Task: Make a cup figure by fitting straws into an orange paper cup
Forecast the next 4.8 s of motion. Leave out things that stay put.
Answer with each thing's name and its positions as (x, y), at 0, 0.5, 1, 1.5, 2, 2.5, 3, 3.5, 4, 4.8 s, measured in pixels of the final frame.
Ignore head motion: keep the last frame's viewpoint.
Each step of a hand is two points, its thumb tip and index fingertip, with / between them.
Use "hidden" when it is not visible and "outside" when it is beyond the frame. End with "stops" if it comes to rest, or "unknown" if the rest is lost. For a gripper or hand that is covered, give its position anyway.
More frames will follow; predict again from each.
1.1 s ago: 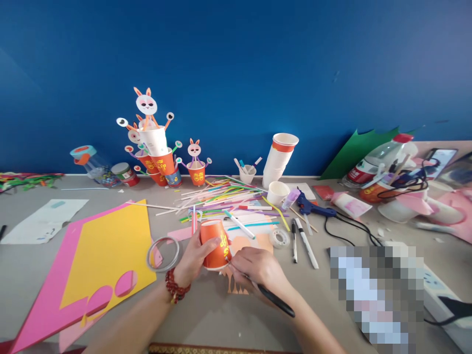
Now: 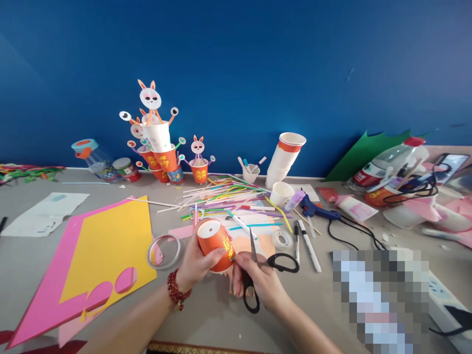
black-handled scissors: (260, 268) (263, 271) (264, 289) (265, 297) (262, 292) (258, 270) (268, 275) (268, 268) (267, 268) (262, 263)
left hand: (226, 249)/(220, 228) (226, 247)/(220, 227) (225, 247)/(222, 226) (228, 246)/(226, 231) (227, 250)/(223, 227) (228, 256)/(219, 225) (224, 252)/(221, 223) (227, 256)/(217, 228) (226, 253)/(220, 228) (227, 262)/(220, 233)
right hand: (236, 251)/(236, 282) (236, 253)/(238, 280) (232, 267)/(241, 287) (234, 275)/(241, 287) (233, 269)/(241, 285) (233, 255)/(236, 285) (242, 255)/(236, 272) (243, 249)/(240, 275) (242, 249)/(239, 277) (240, 249)/(242, 281)

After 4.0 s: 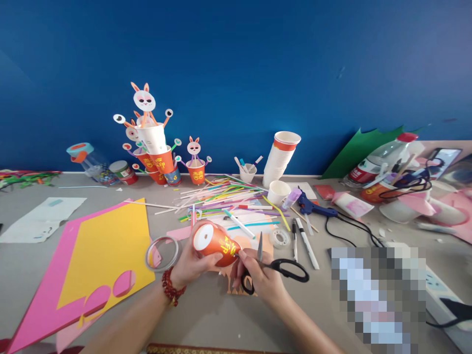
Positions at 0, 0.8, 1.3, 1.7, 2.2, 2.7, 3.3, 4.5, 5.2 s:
orange paper cup: (215, 245) (212, 250) (214, 252) (213, 251) (213, 250) (213, 255) (215, 250) (214, 246) (230, 255)
black-handled scissors: (264, 266) (259, 262) (260, 264) (260, 261) (260, 265) (258, 260) (260, 268) (266, 278) (274, 249)
left hand: (223, 253)/(217, 228) (223, 263)/(216, 233) (220, 258)/(218, 234) (224, 265)/(215, 234) (222, 256)/(221, 237) (227, 268)/(215, 240) (219, 249)/(222, 238) (210, 232)/(223, 234) (228, 285)/(234, 236)
right hand: (238, 249)/(237, 277) (236, 249)/(239, 281) (235, 255)/(242, 287) (238, 248)/(241, 278) (233, 255)/(239, 284) (238, 245)/(238, 274) (233, 256)/(237, 284) (232, 266)/(223, 255) (245, 239)/(243, 241)

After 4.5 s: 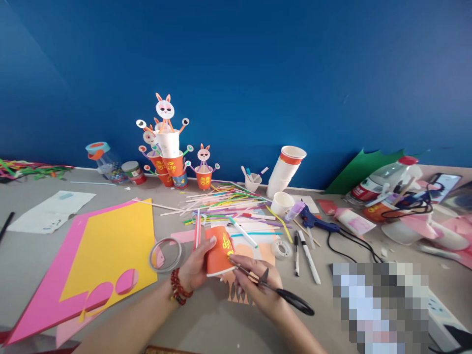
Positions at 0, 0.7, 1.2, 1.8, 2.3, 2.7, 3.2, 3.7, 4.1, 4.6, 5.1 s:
orange paper cup: (219, 251) (234, 261) (233, 264) (225, 256) (211, 246) (223, 262) (215, 281) (212, 285) (211, 289) (210, 290) (208, 292)
black-handled scissors: (269, 286) (277, 258) (281, 259) (259, 263) (247, 260) (249, 301) (281, 278) (266, 287) (261, 294) (260, 295) (259, 299)
left hand: (216, 236)/(228, 239) (232, 290)/(238, 242) (226, 296)/(236, 249) (215, 271)/(239, 247) (199, 265)/(226, 233) (207, 292)/(235, 247) (204, 279)/(227, 266) (212, 282)/(226, 278) (215, 282)/(224, 281) (213, 280)/(226, 284) (209, 281)/(223, 285)
right hand: (236, 272)/(228, 260) (250, 246)/(247, 248) (259, 242)/(252, 241) (247, 246)/(244, 257) (260, 259)/(247, 265) (256, 307)/(236, 316) (301, 280)/(295, 275) (283, 290)/(287, 286) (282, 298)/(283, 293) (280, 299)/(282, 294) (281, 295)/(276, 295)

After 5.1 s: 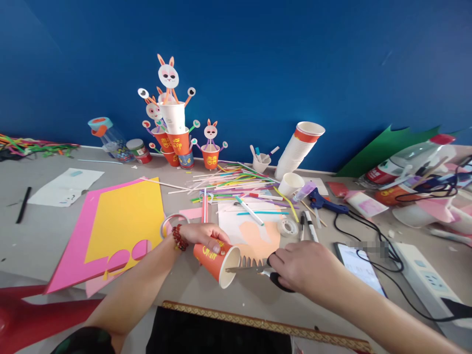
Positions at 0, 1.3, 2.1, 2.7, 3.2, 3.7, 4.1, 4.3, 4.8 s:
black-handled scissors: (264, 269) (264, 270) (269, 265) (267, 267) (270, 267) (274, 269) (271, 268) (273, 269) (268, 272)
right hand: (286, 267)/(281, 267) (278, 273)/(281, 269) (289, 273)/(285, 267) (288, 266)/(285, 266) (289, 267)/(287, 266) (295, 273)/(293, 269) (292, 277)/(290, 270) (296, 275)/(294, 273) (287, 266)/(286, 268)

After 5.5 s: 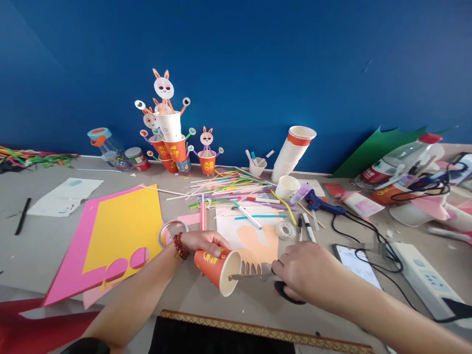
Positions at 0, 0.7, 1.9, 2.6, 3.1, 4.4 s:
orange paper cup: (218, 269) (219, 268) (220, 263) (221, 236) (225, 212) (213, 203)
black-handled scissors: (268, 277) (265, 282) (267, 278) (293, 243) (300, 235) (330, 308)
left hand: (219, 255)/(233, 262) (220, 255)/(237, 259) (220, 250)/(230, 255) (221, 230)/(232, 226) (221, 220)/(232, 201) (214, 210)/(223, 197)
right hand: (286, 273)/(285, 273) (277, 284)/(282, 281) (273, 288)/(278, 279) (279, 247)/(293, 250) (276, 225)/(280, 241) (258, 233)/(258, 235)

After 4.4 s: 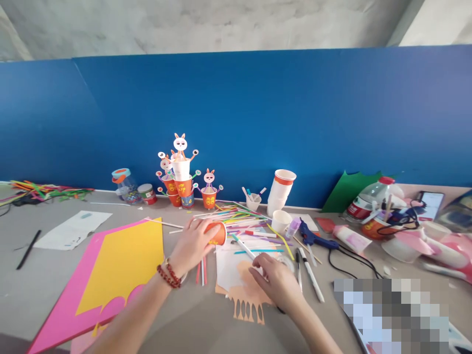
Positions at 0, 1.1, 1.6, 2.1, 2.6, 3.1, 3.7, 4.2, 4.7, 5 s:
orange paper cup: (215, 233) (242, 267) (246, 267) stops
bundle of pink and white straws: (202, 269) (202, 269) (202, 269) (199, 257) (212, 242) (241, 236) stops
left hand: (215, 241)/(223, 228) (234, 276)/(241, 247) (198, 246)/(201, 246) (205, 247)/(198, 254) (211, 231)/(212, 238) (244, 230)/(244, 237) (247, 234)/(247, 240) stops
right hand: (256, 266)/(257, 269) (242, 282)/(252, 250) (243, 276)/(253, 244) (242, 283)/(258, 242) (275, 260)/(271, 250) (242, 264)/(243, 271) (249, 262)/(246, 258) (253, 260)/(248, 260) (252, 260)/(247, 260) (253, 258)/(249, 265)

